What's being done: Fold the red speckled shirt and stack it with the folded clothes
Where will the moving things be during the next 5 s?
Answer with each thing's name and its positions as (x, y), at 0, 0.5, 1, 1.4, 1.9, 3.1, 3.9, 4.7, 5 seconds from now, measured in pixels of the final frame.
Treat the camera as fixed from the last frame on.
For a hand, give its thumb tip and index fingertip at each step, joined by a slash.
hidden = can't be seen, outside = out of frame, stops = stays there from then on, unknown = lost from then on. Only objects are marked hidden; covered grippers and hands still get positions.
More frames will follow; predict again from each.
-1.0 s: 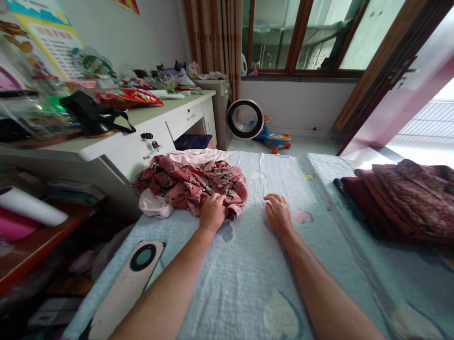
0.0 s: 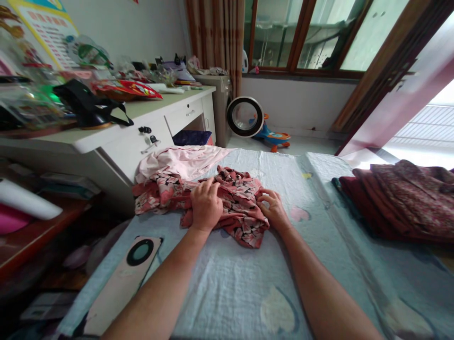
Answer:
red floral patterned shirt: (221, 201) (223, 200) (230, 199) (241, 204) (245, 208) (243, 219) (239, 218) (242, 218) (243, 217)
left hand: (216, 197)/(221, 186) (237, 207)/(241, 203) (259, 229)/(266, 220) (247, 220)/(241, 194) (243, 234)/(246, 233) (220, 213)/(220, 199) (202, 198)/(201, 185) (220, 198)/(217, 195) (222, 200)/(226, 183)
right hand: (257, 202)/(257, 204) (274, 193)/(272, 194) (268, 196)/(267, 197) (291, 192)/(291, 192) unknown

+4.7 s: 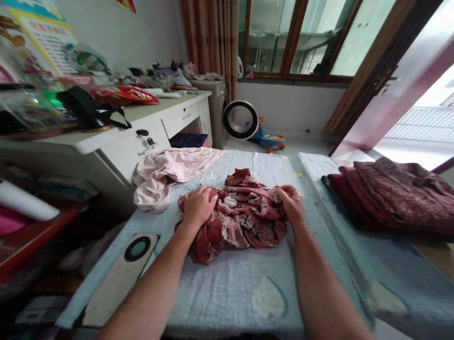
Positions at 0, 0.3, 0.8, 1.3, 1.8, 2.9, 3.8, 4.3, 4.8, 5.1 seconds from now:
red floral patterned shirt: (236, 214) (237, 214) (237, 214) (244, 207) (246, 197) (241, 205) (241, 210) stops
left hand: (215, 196)/(212, 193) (217, 199)/(220, 183) (226, 192)/(232, 174) (234, 170)/(236, 169) (245, 189)/(245, 182) (234, 225)/(237, 221) (225, 264)/(220, 268) (236, 213)/(238, 215) (239, 216)/(241, 219) (235, 213)/(235, 203)
right hand: (279, 190)/(279, 191) (285, 192)/(279, 190) (272, 196)/(271, 190) (285, 191)/(281, 188) (284, 190)/(282, 189) (270, 225)/(270, 231) (261, 204)/(255, 204) (261, 204)/(255, 205) (262, 204)/(256, 204) (257, 203)/(254, 199)

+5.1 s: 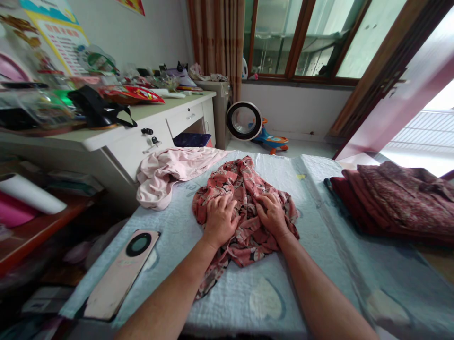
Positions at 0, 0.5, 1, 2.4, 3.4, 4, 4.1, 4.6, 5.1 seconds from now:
left hand: (236, 214)/(236, 204) (192, 192)/(195, 194) (209, 199)/(211, 191) (232, 211)/(233, 208) (246, 221)/(251, 225) (235, 223)/(244, 224) (236, 214)/(243, 216) (236, 186)/(240, 173) (264, 235)/(264, 224)
right hand: (258, 204)/(255, 200) (259, 204)/(254, 202) (262, 207)/(255, 201) (269, 200)/(263, 197) unknown

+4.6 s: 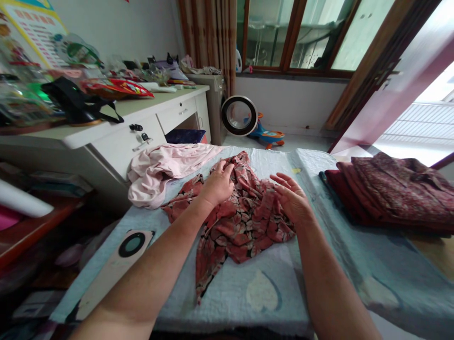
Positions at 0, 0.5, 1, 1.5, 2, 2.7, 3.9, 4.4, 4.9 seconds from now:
left hand: (231, 182)/(235, 168) (260, 230)/(260, 219) (260, 224)/(263, 224) (238, 213)/(238, 222) (241, 213)/(250, 210) (254, 245)/(251, 234) (243, 212)/(245, 212) stops
right hand: (277, 186)/(278, 176) (264, 198)/(260, 185) (264, 198)/(260, 185) (259, 198)/(258, 191) (244, 214)/(241, 198) (257, 191)/(254, 196) (250, 204)/(248, 205) (253, 208)/(247, 214) (251, 204)/(247, 206)

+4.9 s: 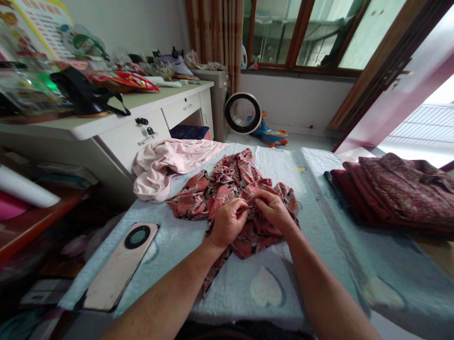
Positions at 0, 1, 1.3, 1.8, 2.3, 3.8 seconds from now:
left hand: (246, 209)/(249, 210) (246, 209)/(247, 206) (251, 217)/(253, 211) (262, 234)/(262, 235) (266, 248)/(263, 246) (266, 262)/(262, 262)
right hand: (256, 201)/(252, 203) (250, 207)/(246, 205) (252, 203)/(253, 206) (261, 200)/(252, 197) (258, 199)/(254, 189) (252, 211)/(241, 196)

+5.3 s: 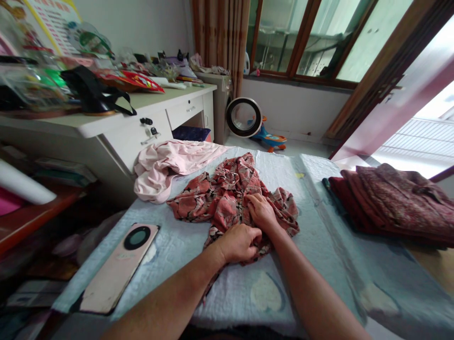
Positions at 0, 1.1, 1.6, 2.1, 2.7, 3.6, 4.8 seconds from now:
red floral patterned shirt: (238, 206) (236, 212) (238, 212) stops
left hand: (255, 248)/(258, 246) (242, 204)/(249, 200) (242, 193)/(244, 195) (244, 192)/(244, 190) (249, 191)/(250, 191) stops
right hand: (249, 203)/(244, 197) (250, 200)/(248, 199) (253, 198)/(248, 196) (251, 196)/(245, 196) stops

